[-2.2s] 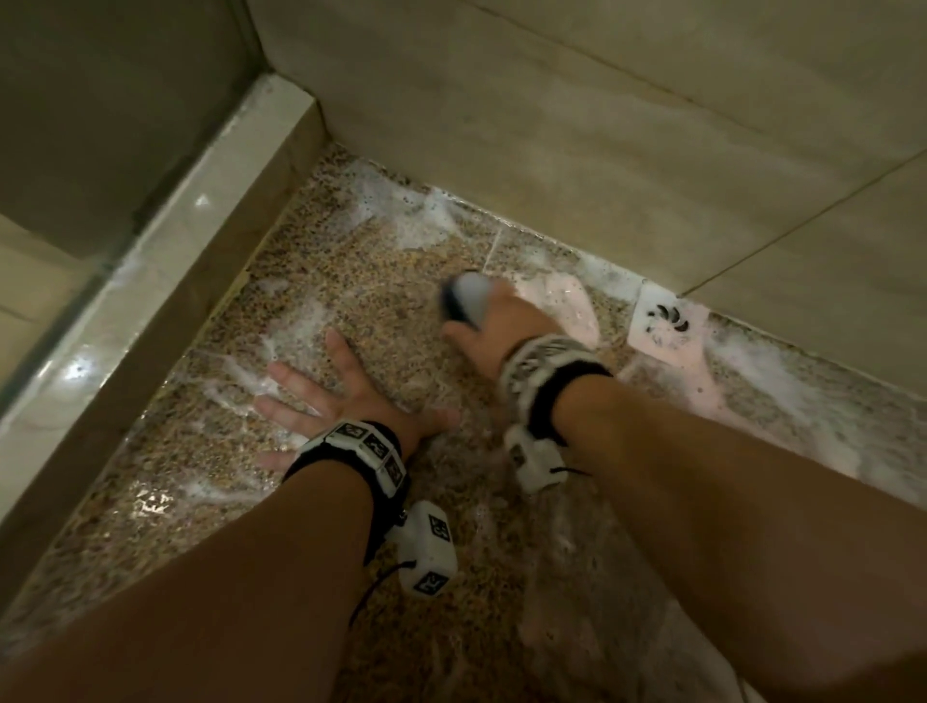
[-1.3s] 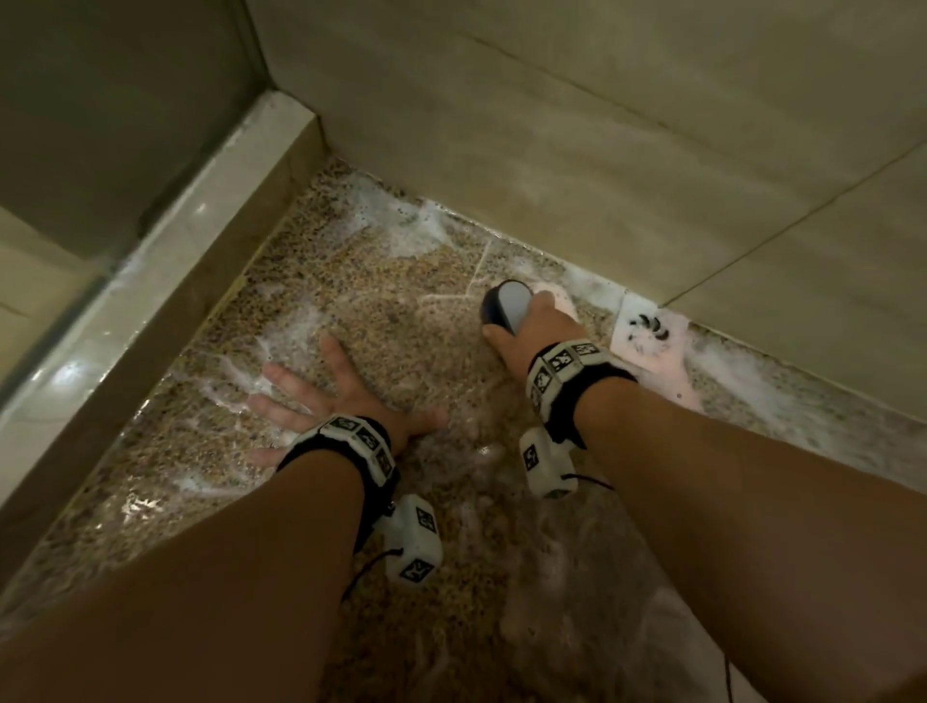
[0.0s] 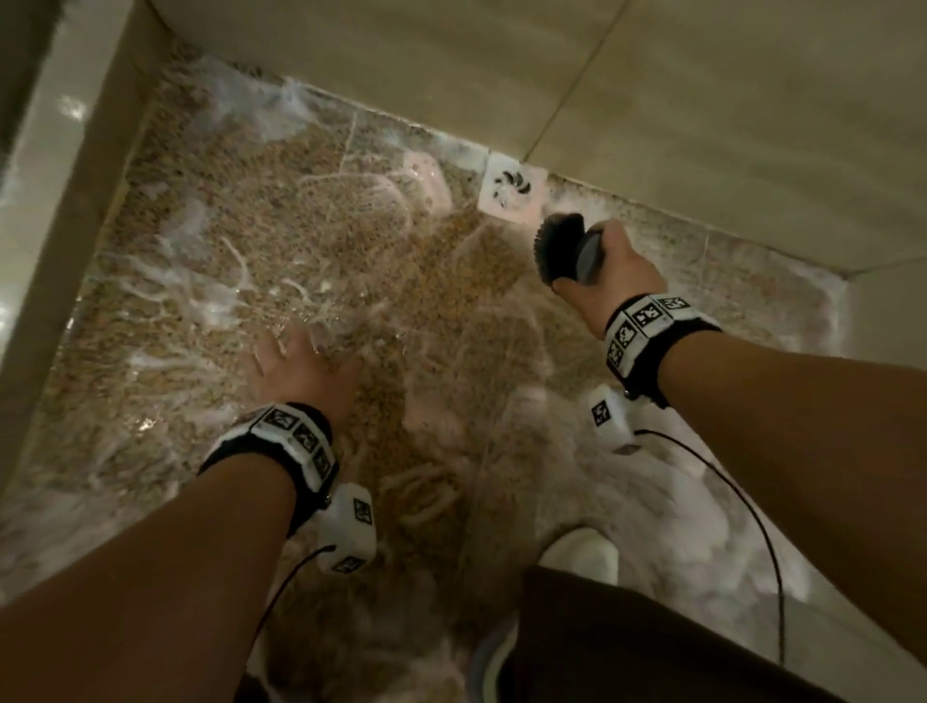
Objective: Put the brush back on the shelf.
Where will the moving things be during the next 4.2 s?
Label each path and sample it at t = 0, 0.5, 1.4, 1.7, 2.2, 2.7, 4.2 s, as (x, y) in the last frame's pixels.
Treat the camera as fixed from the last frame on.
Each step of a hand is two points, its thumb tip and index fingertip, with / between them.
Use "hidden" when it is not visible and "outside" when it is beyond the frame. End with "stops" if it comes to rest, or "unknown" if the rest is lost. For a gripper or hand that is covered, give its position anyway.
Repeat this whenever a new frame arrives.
dark scrub brush: (565, 249) (727, 245) hidden hidden hidden hidden hidden
left hand: (351, 355)/(298, 320) (286, 355)/(300, 320) unknown
right hand: (557, 280)/(589, 248) (710, 291)/(766, 235) unknown

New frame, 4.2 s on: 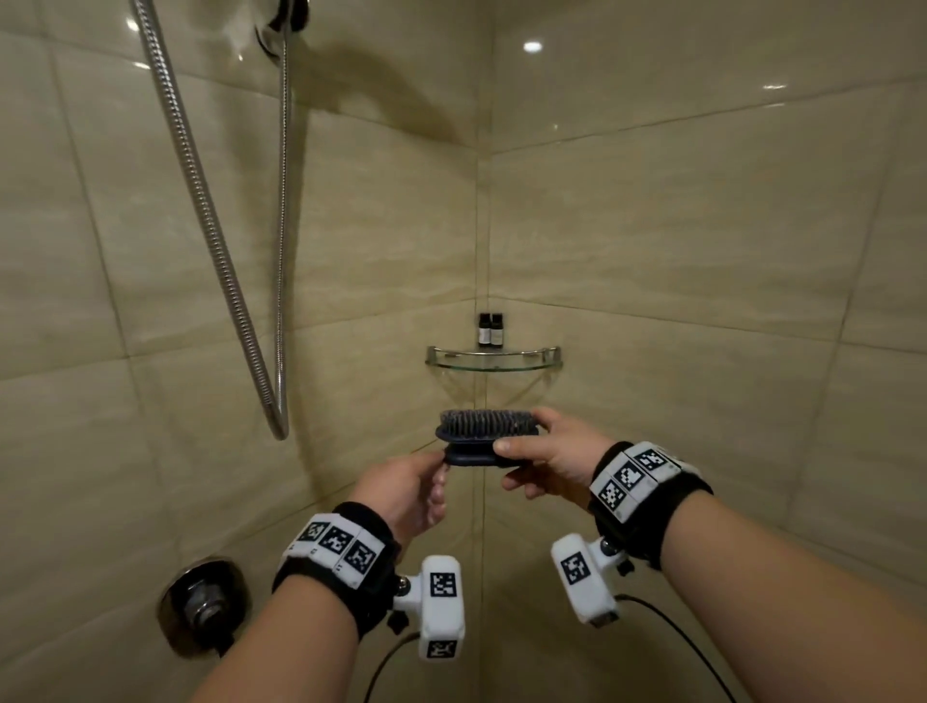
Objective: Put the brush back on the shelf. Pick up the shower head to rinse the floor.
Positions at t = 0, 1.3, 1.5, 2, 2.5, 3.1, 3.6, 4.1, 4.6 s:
dark scrub brush: (487, 436) (504, 311) (498, 314) (492, 315) (498, 323) (493, 331) stops
left hand: (444, 457)/(443, 469) (470, 336)/(465, 338) (466, 338)/(459, 343) (461, 336)/(453, 343) (468, 339)/(448, 348) (464, 348)/(447, 351) (451, 319)/(443, 333) (437, 249)/(435, 258) (393, 232)/(404, 266)
right hand: (493, 449)/(503, 423) (498, 324)/(511, 320) (492, 329)/(504, 324) (488, 333)/(501, 325) (495, 343)/(507, 331) (499, 350)/(507, 335) (505, 331)/(509, 316) (482, 255)/(476, 264) (455, 242)/(453, 270)

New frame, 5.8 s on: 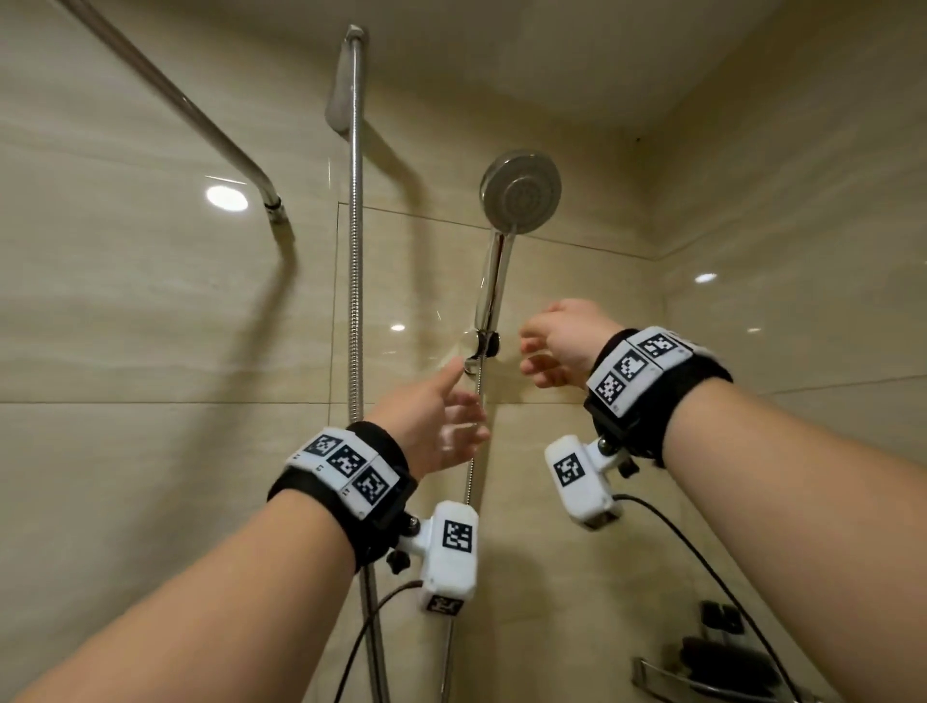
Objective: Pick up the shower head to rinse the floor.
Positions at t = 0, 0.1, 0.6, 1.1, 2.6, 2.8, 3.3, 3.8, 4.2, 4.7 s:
chrome handheld shower head: (505, 236) (505, 236) (515, 235) (505, 236) (526, 167) (531, 202) (592, 287) (662, 471) (798, 579) outside
left hand: (464, 358)/(474, 399) (471, 339)/(477, 380) (470, 276)/(476, 311) (449, 300)/(461, 316) (487, 280)/(476, 279) (502, 290)/(489, 291) (551, 363)/(539, 368) (614, 579)/(594, 587) outside outside
right hand: (525, 332)/(530, 327) (524, 315)/(533, 307) (498, 273)/(506, 281) (480, 289)/(492, 296) (488, 205)/(493, 229) (495, 245)/(496, 268) (559, 314)/(556, 334) (614, 488)/(613, 514) (719, 607)/(734, 607) outside

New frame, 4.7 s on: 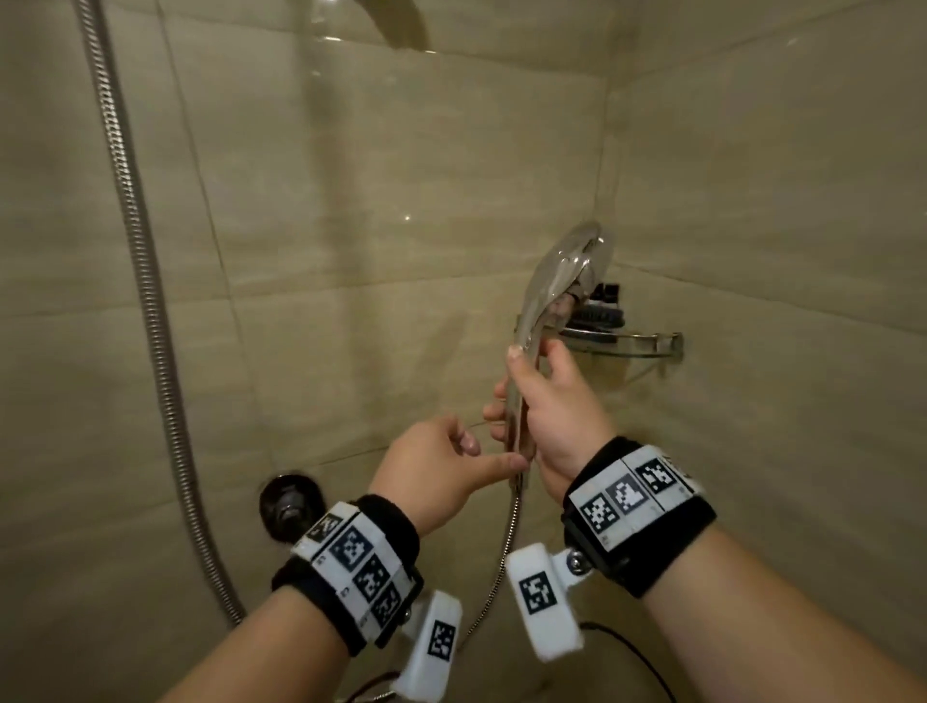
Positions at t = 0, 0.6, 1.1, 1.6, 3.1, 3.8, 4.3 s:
chrome handheld shower head: (539, 322) (433, 442) (377, 481) (395, 484) (418, 491) (499, 511) (552, 555)
left hand: (529, 457)/(469, 454) (380, 522)/(375, 530) (303, 542)/(290, 545) (314, 545)/(299, 548) (295, 568)/(295, 561) (435, 449)/(455, 473) (498, 495)/(526, 506)
right hand: (511, 347)/(509, 342) (400, 451)/(410, 475) (350, 515)/(354, 519) (370, 514)/(373, 522) (390, 519)/(394, 527) (471, 550)/(476, 564) (523, 601)/(528, 617)

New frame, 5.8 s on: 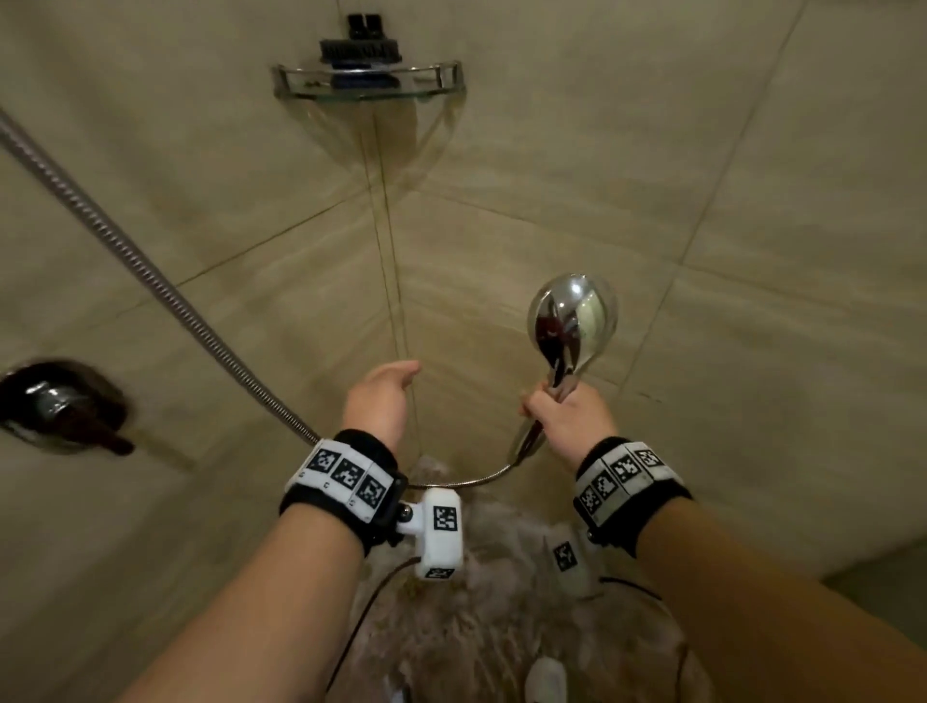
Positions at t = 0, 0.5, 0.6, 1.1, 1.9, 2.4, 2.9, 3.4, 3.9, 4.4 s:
chrome handheld shower head: (563, 370) (598, 452) (613, 463) (772, 565) outside outside outside hidden hidden outside
left hand: (414, 373)/(426, 365) (439, 460)/(457, 452) (456, 472)/(471, 466) (593, 556)/(617, 552) outside outside outside outside outside outside
right hand: (525, 395)/(528, 410) (542, 473)/(559, 498) (554, 484)/(574, 518) (692, 582)/(714, 641) outside outside outside unknown

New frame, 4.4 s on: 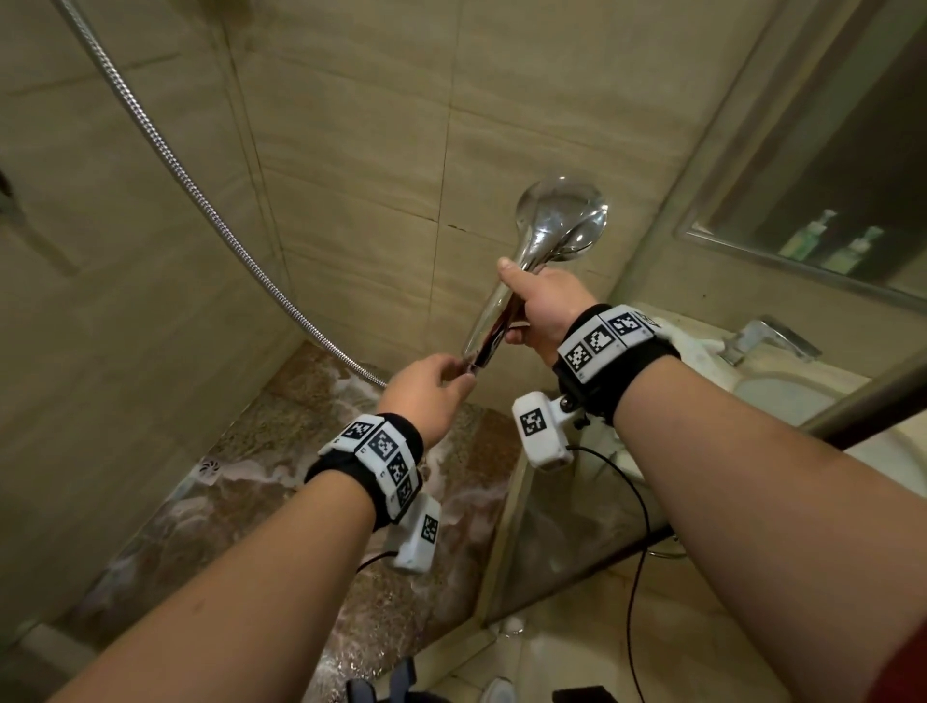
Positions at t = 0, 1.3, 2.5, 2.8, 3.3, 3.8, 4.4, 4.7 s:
chrome handheld shower head: (530, 261) (473, 241) (492, 314) (494, 325) (493, 332) (493, 347) (498, 370) (495, 380)
left hand: (474, 372)/(467, 362) (459, 333)/(442, 327) (444, 377)/(432, 366) (445, 381)/(430, 365) (441, 384)/(427, 369) (438, 397)/(427, 385) (438, 412)/(427, 398) (436, 419)/(427, 408)
right hand: (495, 261)/(503, 286) (525, 244)/(554, 186) (522, 348)/(502, 265) (522, 357)/(507, 276) (518, 368)/(508, 290) (513, 388)/(507, 310) (517, 408)/(514, 334) (512, 417)/(510, 342)

